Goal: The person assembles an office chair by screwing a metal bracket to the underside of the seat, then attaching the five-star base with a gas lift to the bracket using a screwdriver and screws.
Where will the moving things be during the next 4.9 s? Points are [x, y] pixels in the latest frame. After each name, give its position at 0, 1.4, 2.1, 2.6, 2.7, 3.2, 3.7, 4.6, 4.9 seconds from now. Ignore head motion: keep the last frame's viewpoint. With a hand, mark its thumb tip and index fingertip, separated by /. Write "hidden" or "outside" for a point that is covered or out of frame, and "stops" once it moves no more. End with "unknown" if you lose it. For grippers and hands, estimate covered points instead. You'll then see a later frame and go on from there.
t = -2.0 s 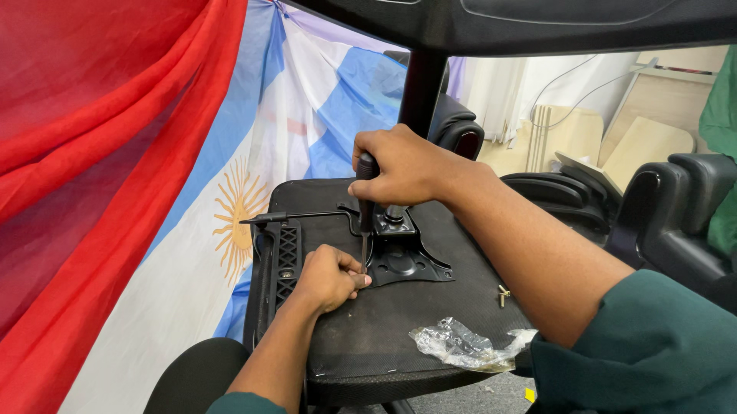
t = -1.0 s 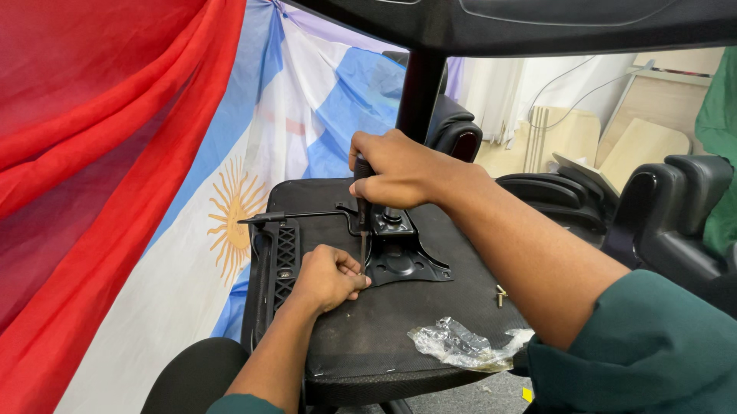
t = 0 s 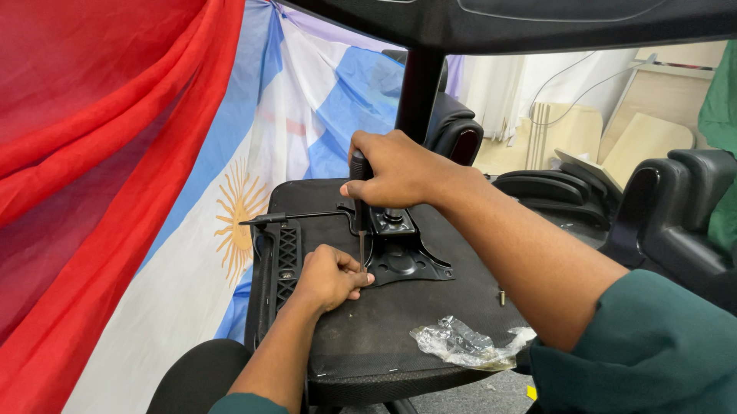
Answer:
black-handled screwdriver: [362, 212] [369, 208] [375, 209] [372, 211] stops
right hand: [348, 193]/[358, 165] [356, 179]/[343, 146] [358, 176]/[377, 165] [358, 176]/[402, 183] [360, 182]/[395, 181] [358, 179]/[383, 175] [367, 188]/[373, 172] [371, 184]/[377, 171] [367, 189]/[370, 168]

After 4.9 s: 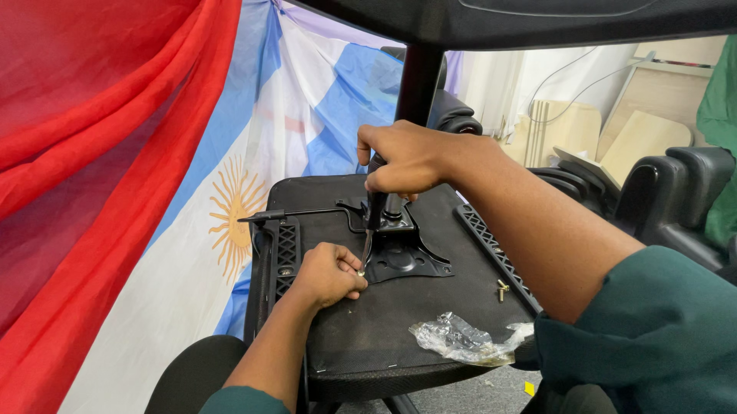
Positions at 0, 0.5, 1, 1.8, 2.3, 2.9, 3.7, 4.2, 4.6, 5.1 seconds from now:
left hand: [362, 285]/[358, 273] [362, 285]/[358, 274] [361, 285]/[360, 272] [358, 280]/[361, 274] [351, 267]/[359, 272] [349, 270]/[358, 272] [344, 275]/[357, 272] [345, 275]/[357, 274] [352, 273]/[357, 274] [354, 271]/[357, 274]
right hand: [366, 186]/[368, 166] [365, 177]/[388, 177] [360, 177]/[393, 179] [360, 183]/[378, 172] [372, 188]/[372, 166] [370, 186]/[374, 171] [362, 179]/[388, 178] stops

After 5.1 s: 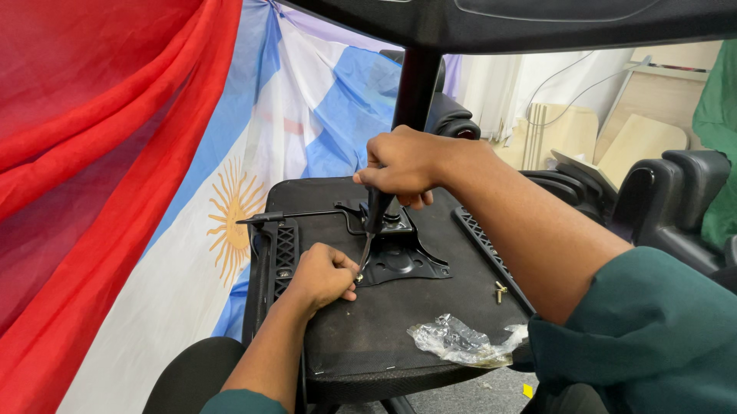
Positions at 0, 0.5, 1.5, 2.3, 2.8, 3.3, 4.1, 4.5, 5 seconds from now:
right hand: [360, 176]/[388, 182] [361, 182]/[371, 167] [364, 177]/[388, 183] [361, 194]/[351, 167] [357, 197]/[355, 176] [355, 186]/[375, 179] [355, 190]/[364, 172] [353, 190]/[354, 169] [352, 183]/[381, 182]

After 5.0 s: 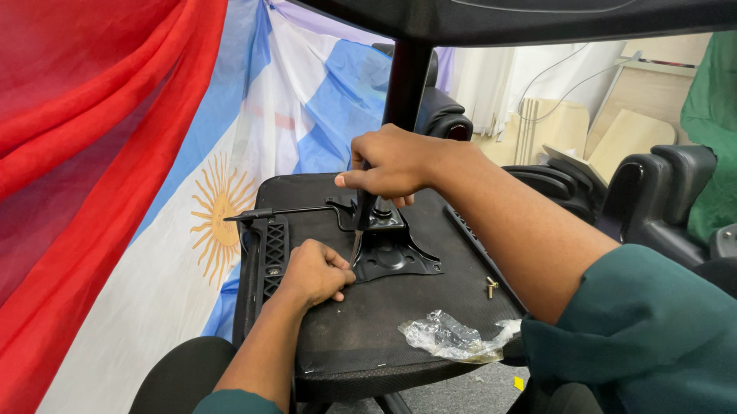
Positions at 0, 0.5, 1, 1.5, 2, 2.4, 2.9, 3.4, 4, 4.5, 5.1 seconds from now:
right hand: [345, 182]/[375, 181] [353, 185]/[361, 169] [343, 193]/[349, 170] [349, 186]/[373, 177] [354, 184]/[355, 165] [348, 185]/[365, 172] [344, 186]/[360, 171] [355, 188]/[355, 176] [352, 184]/[360, 173] [356, 190]/[356, 179] [352, 188]/[354, 180]

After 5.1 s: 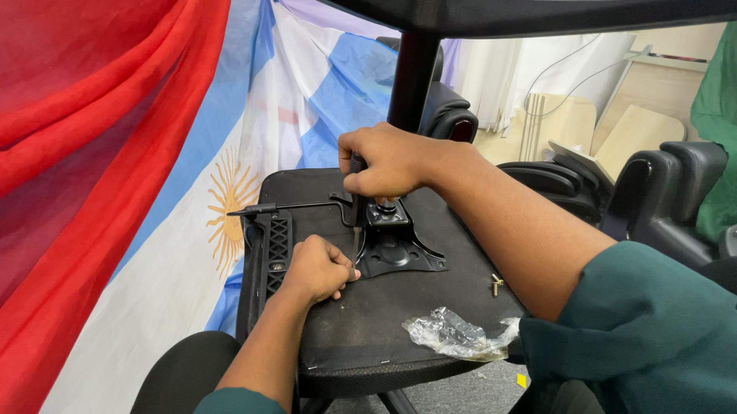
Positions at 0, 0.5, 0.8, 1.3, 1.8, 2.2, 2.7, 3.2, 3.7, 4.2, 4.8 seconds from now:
right hand: [353, 185]/[355, 177] [355, 190]/[351, 173] [338, 182]/[355, 173] [345, 180]/[354, 164] [347, 176]/[377, 174] [352, 178]/[386, 181] [357, 183]/[377, 178] [344, 187]/[353, 169] [343, 192]/[356, 178] [331, 161]/[357, 162] [336, 134]/[351, 166]

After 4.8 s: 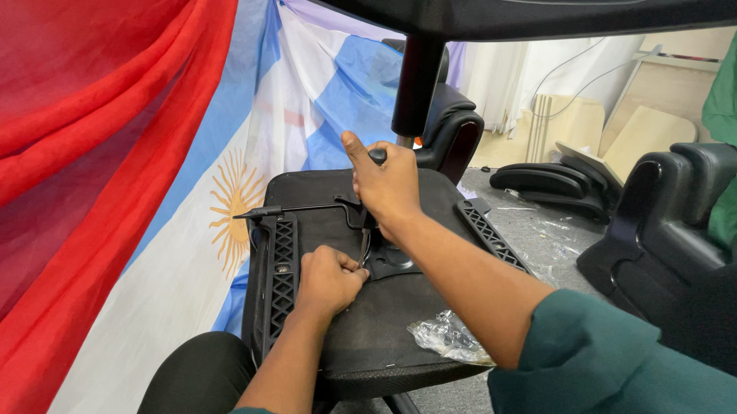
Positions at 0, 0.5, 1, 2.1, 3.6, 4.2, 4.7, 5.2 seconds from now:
black-handled screwdriver: [368, 215] [357, 212] hidden [367, 253] [363, 212] [362, 217] [364, 252] [361, 213]
right hand: [342, 136]/[357, 168] [325, 161]/[338, 181] [353, 133]/[352, 181] [339, 142]/[340, 180] [329, 142]/[339, 163] [335, 141]/[354, 170] [356, 143]/[355, 177] [330, 158]/[340, 177]

